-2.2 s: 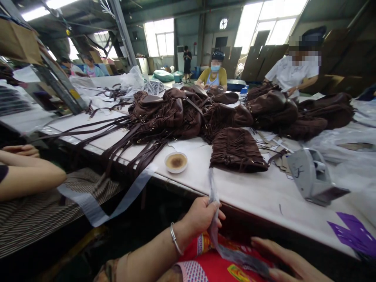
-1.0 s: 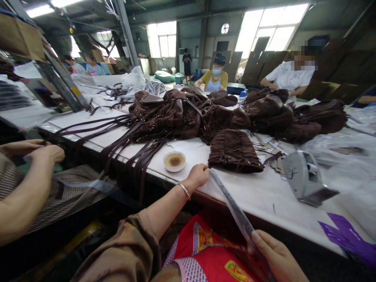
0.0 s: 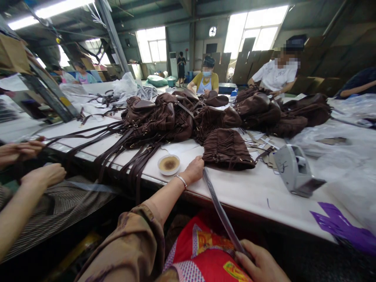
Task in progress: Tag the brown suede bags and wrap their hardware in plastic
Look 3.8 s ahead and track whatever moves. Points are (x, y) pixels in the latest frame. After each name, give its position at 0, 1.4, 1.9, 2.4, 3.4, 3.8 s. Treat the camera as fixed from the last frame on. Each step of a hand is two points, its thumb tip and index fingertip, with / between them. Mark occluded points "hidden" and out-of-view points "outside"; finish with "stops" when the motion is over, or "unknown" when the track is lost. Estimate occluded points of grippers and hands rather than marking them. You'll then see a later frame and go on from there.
brown bag strap in clear plastic sleeve: (226, 223) (234, 219) (236, 222) (241, 224) (233, 234) (214, 224)
left hand: (202, 168)/(206, 165) (212, 166)/(215, 169) (205, 159)/(204, 162) (205, 157)/(204, 159) (230, 239)/(230, 218) (199, 217)/(192, 223)
right hand: (235, 254)/(234, 257) (244, 233)/(242, 255) (254, 255)/(251, 229) (254, 239)/(258, 261) (248, 239)/(249, 249) (279, 273)/(277, 277)

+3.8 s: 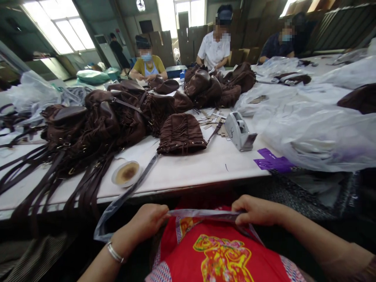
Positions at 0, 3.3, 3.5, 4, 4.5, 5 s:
brown bag strap in clear plastic sleeve: (185, 213) (215, 192) (211, 198) (212, 198) (203, 195) (192, 199)
left hand: (170, 215)/(166, 223) (207, 200)/(206, 210) (208, 202)/(206, 213) (207, 201)/(206, 212) (189, 208)/(187, 215) (181, 229)/(185, 216)
right hand: (239, 223)/(239, 226) (245, 172)/(230, 173) (241, 174)/(227, 174) (228, 185)/(219, 184) (241, 157)/(242, 158) (220, 171)/(218, 173)

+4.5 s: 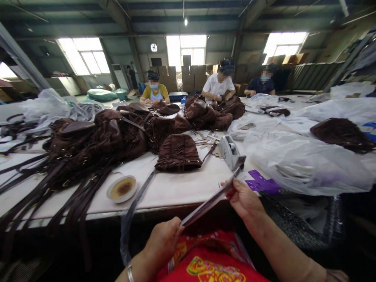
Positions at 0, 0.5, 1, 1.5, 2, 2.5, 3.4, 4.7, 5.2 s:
brown bag strap in clear plastic sleeve: (197, 213) (186, 218) (204, 201) (201, 196) (200, 192) (200, 191) (196, 183) (194, 185) (196, 182)
left hand: (183, 227)/(180, 236) (173, 251)/(177, 237) (206, 205)/(207, 211) (195, 205)/(198, 206) (195, 196)/(195, 196) (199, 192)/(197, 191) (196, 190)/(198, 191) (189, 190)/(191, 190) (194, 190)/(196, 189)
right hand: (232, 176)/(233, 178) (213, 189)/(211, 191) (207, 194)/(204, 198) (206, 188)/(202, 188) (205, 189)/(203, 192) (203, 185)/(198, 181) (199, 196)/(198, 189) (198, 181)/(198, 185) (199, 181)/(199, 184)

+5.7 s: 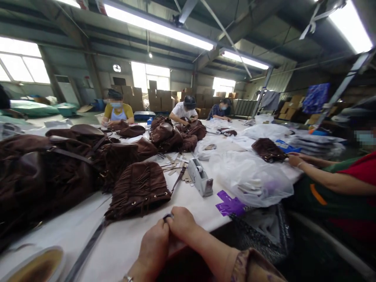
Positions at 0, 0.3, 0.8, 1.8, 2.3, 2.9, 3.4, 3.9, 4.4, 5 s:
brown bag strap in clear plastic sleeve: (168, 219) (168, 229) (169, 225) (165, 236) (167, 218) (166, 221) (170, 231) (170, 233) (169, 226) (164, 225)
left hand: (167, 231)/(170, 228) (162, 242)/(166, 237) (170, 239)/(172, 234) (157, 248)/(160, 243) (163, 237)/(171, 226) (177, 232)/(177, 226) (163, 243)/(161, 246) (165, 248)/(162, 244) (168, 246)/(170, 241) (163, 243)/(166, 241)
right hand: (171, 217)/(173, 218) (172, 223)/(173, 226) (172, 221)/(175, 225) (169, 226)/(171, 228) (170, 224)/(172, 221) (174, 219)/(174, 218) (171, 224)/(170, 228) (173, 225)/(175, 228) (176, 221)/(178, 226) (171, 222)/(171, 225)

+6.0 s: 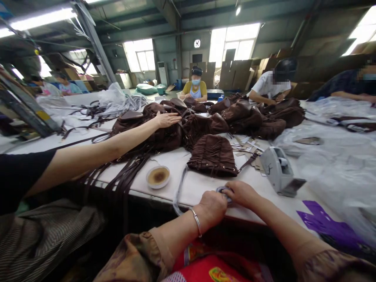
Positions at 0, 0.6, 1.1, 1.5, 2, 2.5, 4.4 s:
brown bag strap in clear plastic sleeve: (223, 193) (221, 196) (216, 200) (213, 190) (211, 192) (211, 194) hidden
left hand: (221, 203)/(222, 202) (213, 202)/(212, 202) (210, 209)/(207, 206) (213, 202)/(213, 201) (206, 204)/(207, 202) (208, 203)/(206, 201) unknown
right hand: (224, 190)/(227, 193) (220, 190)/(223, 193) (216, 193)/(218, 197) (218, 189)/(219, 192) (211, 189)/(213, 190) (212, 190)/(216, 192) (249, 140)/(246, 143)

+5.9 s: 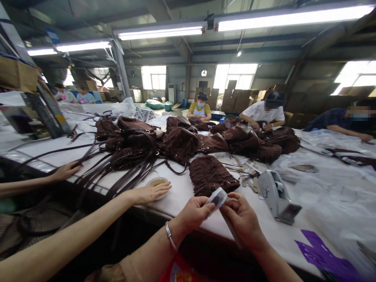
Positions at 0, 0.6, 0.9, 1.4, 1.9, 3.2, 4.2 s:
brown bag strap in clear plastic sleeve: (217, 199) (220, 204) (219, 204) (219, 207) (218, 208) (223, 225) (223, 231)
tan paper strip: (231, 225) (221, 206) (221, 206) (221, 210) (221, 211) (222, 215) hidden
left hand: (216, 205)/(211, 214) (217, 212)/(212, 218) (217, 212)/(213, 219) (218, 212)/(212, 220) (216, 214)/(211, 221) (221, 232)/(217, 237) (225, 237)/(216, 243)
right hand: (223, 206)/(226, 200) (226, 211)/(225, 208) (227, 209)/(225, 207) (226, 215)/(225, 212) (224, 214)/(222, 212) (224, 215)/(224, 222) (224, 229)/(225, 234)

